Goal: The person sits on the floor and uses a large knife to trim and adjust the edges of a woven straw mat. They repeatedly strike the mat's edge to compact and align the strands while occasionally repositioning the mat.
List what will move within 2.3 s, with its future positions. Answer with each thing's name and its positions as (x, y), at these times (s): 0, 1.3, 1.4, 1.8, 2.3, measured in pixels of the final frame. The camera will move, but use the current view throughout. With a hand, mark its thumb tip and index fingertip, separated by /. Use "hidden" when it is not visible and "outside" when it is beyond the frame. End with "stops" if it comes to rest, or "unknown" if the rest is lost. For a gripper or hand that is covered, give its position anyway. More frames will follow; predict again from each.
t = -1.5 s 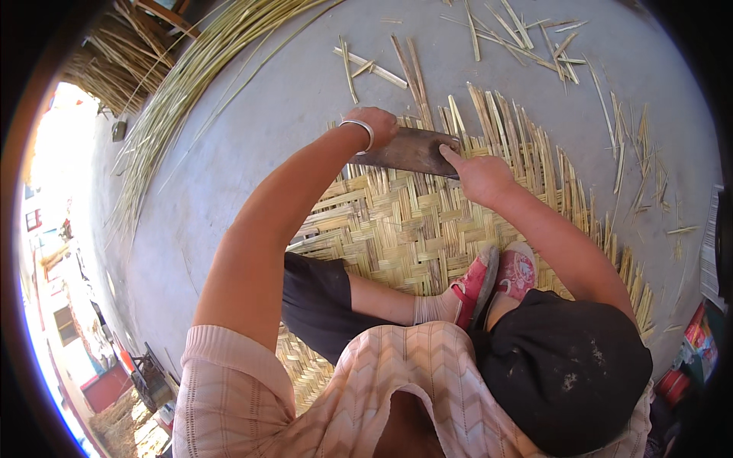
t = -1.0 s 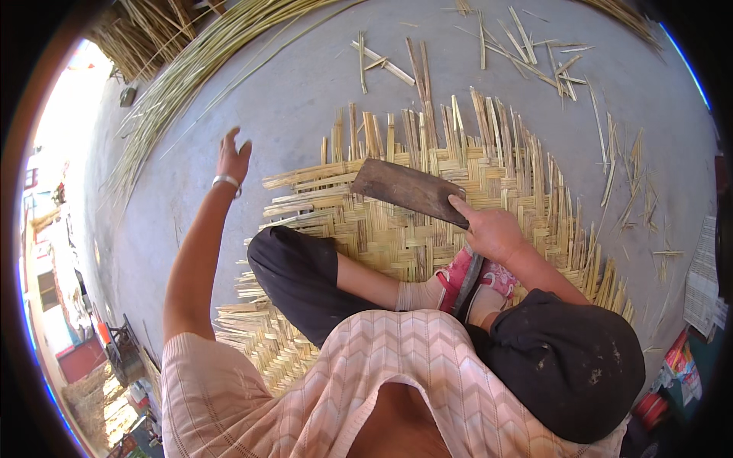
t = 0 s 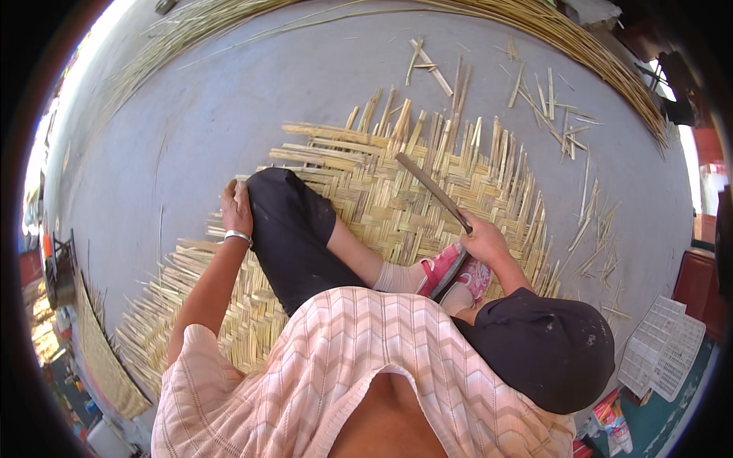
large dark cleaver: (435, 192) (445, 198) (452, 195) (462, 178) (443, 180)
left hand: (242, 187)/(232, 183) (234, 300)/(222, 314) (234, 300)/(222, 314) (239, 300)/(224, 311) (242, 297)/(225, 303)
right hand: (465, 240)/(460, 210) (512, 190)/(495, 185) (512, 183)/(497, 180) (506, 159)/(499, 160) (491, 199)/(490, 193)

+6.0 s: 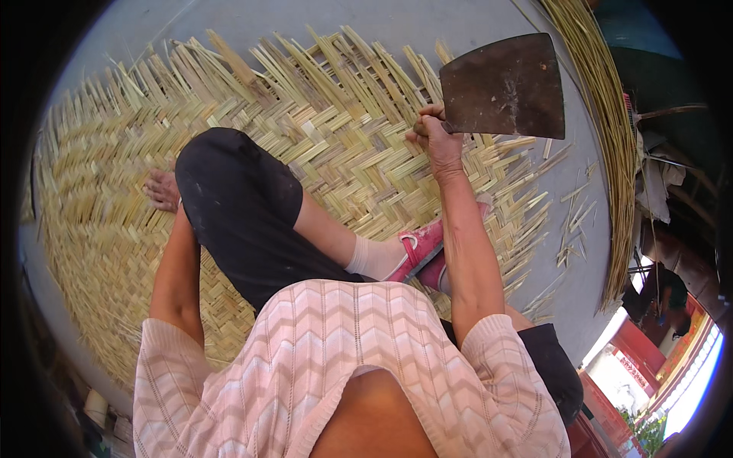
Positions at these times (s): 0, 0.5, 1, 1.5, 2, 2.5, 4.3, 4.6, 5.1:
large dark cleaver: (498, 89) (529, 107) (545, 88) (450, 62) (394, 79) (362, 46) (473, 186) (470, 187) (493, 138)
right hand: (424, 115)/(422, 111) (445, 109)/(441, 104) (444, 81)/(434, 88) (369, 94)/(367, 106) (316, 125)/(313, 140) (290, 107)/(290, 121) (514, 215)/(516, 204) (512, 220)/(506, 203) (519, 184)/(513, 167)

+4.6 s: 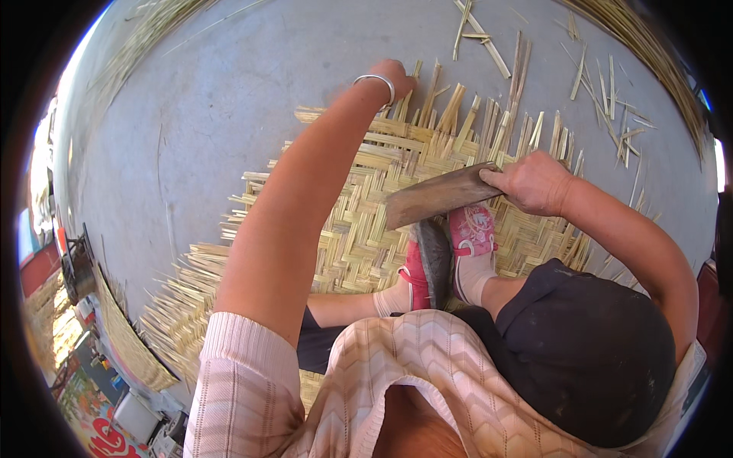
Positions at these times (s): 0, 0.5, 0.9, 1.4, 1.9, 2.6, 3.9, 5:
large dark cleaver: (444, 194) (423, 129) (429, 132) (424, 143) (435, 130) (427, 117) (408, 134) (406, 136)
bunch of thin straw offcuts: (405, 94) (408, 87) (401, 79) (315, 29) stops
left hand: (414, 81)/(399, 83) (425, 74)/(422, 84) (408, 70)/(412, 84) (431, 65)/(405, 63) (444, 75)/(441, 86) (370, 56)/(361, 55) (397, 92)/(387, 87) (398, 100)/(389, 110)
right hand: (512, 189)/(496, 174) (489, 146)/(472, 132) (478, 147)/(463, 128) (487, 157)/(471, 142) (484, 144)/(467, 126) (489, 135)/(476, 124) (456, 133)/(441, 133) (460, 139)/(452, 136)

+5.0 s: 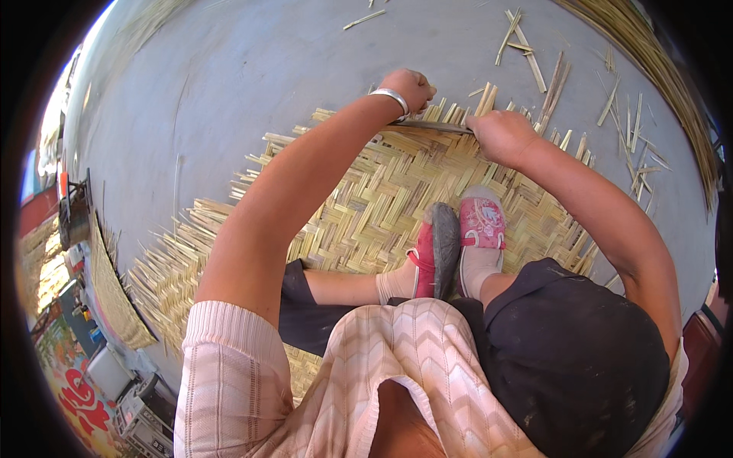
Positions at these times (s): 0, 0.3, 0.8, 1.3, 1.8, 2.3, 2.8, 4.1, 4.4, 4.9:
large dark cleaver: (438, 126) (415, 121) (424, 123) (407, 113) (400, 143) (367, 127) (372, 110) (379, 149) (377, 137) (375, 140)
small clump of short straw offcuts: hidden hidden (375, 101) (376, 98) outside stops
left hand: (435, 91)/(424, 98) outside (378, 91)/(351, 95) (371, 103)/(359, 107) (370, 81)/(351, 85) (340, 116)/(324, 120) (358, 17)/(347, 11) (376, 92)/(370, 87) (370, 83)/(365, 84) (317, 105)/(309, 101)
right hand: (489, 139)/(482, 135) (489, 131)/(482, 127) (497, 118)/(488, 113) (465, 105)/(454, 96) (467, 129)/(455, 122) (427, 108)/(418, 103) (422, 116)/(420, 109) (423, 169)/(420, 161) (423, 170)/(422, 166) (435, 158)/(433, 152)

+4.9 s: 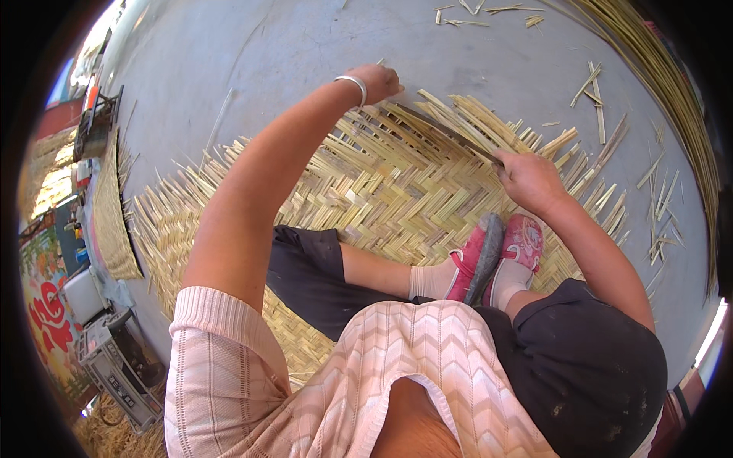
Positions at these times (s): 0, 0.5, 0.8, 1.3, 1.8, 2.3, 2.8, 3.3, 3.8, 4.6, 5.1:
large dark cleaver: (452, 135) (421, 138) (390, 113) (409, 122) (465, 152) (441, 109) (407, 114) (401, 112) (387, 143) (387, 146) (389, 152)
left hand: (400, 84)/(390, 78) (387, 95)/(356, 102) (365, 103)/(349, 104) (401, 36)/(393, 25) (411, 113)/(383, 117) (405, 122)/(375, 125) (394, 63)/(378, 65) (394, 77)/(380, 88) (405, 131)/(395, 127) (406, 115)/(400, 125) (384, 105)/(384, 119)
right hand: (504, 171)/(501, 165) (491, 149)/(476, 138) (460, 115)/(453, 110) (467, 135)/(462, 129) (509, 183)/(509, 174) (479, 127)/(479, 129) (442, 123)/(446, 124) (435, 125)/(435, 126) (445, 151)/(440, 146) (439, 154)/(439, 149) (437, 161)/(435, 155)

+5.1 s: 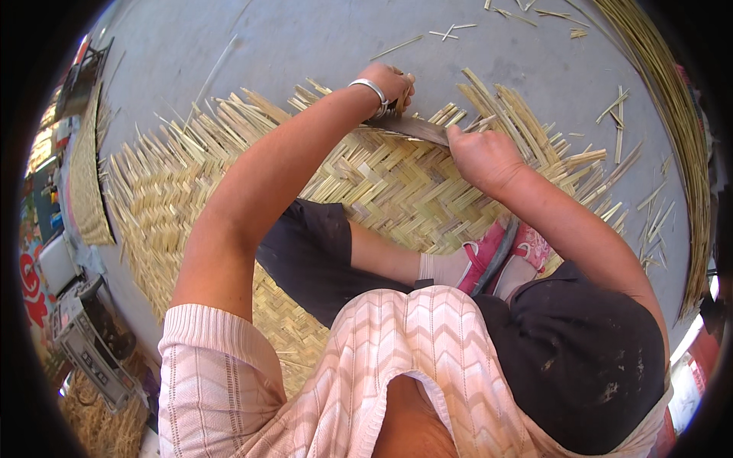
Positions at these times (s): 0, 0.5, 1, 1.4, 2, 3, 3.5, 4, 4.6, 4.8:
large dark cleaver: (415, 128) (417, 126) (411, 124) (423, 78) (407, 81) (362, 113) (362, 116) (379, 123) (374, 126) (370, 123)
pale flat straw offcut: hidden hidden hidden hidden hidden (361, 73) (341, 40) (316, 4) stops
left hand: (414, 77)/(409, 92) (435, 85)/(424, 99) (421, 27)/(408, 30) (331, 1)/(318, 2) (383, 49)/(360, 57) (367, 79)/(361, 87) outside (396, 92)/(389, 83) (398, 104)/(387, 92) (404, 104)/(397, 100)
right hand: (466, 148)/(464, 141) (473, 152)/(460, 139) (474, 154)/(464, 145) (467, 105)/(471, 103) (447, 92)/(462, 90) (419, 125)/(421, 121) (416, 130)/(420, 128) (422, 140)/(420, 138) stops

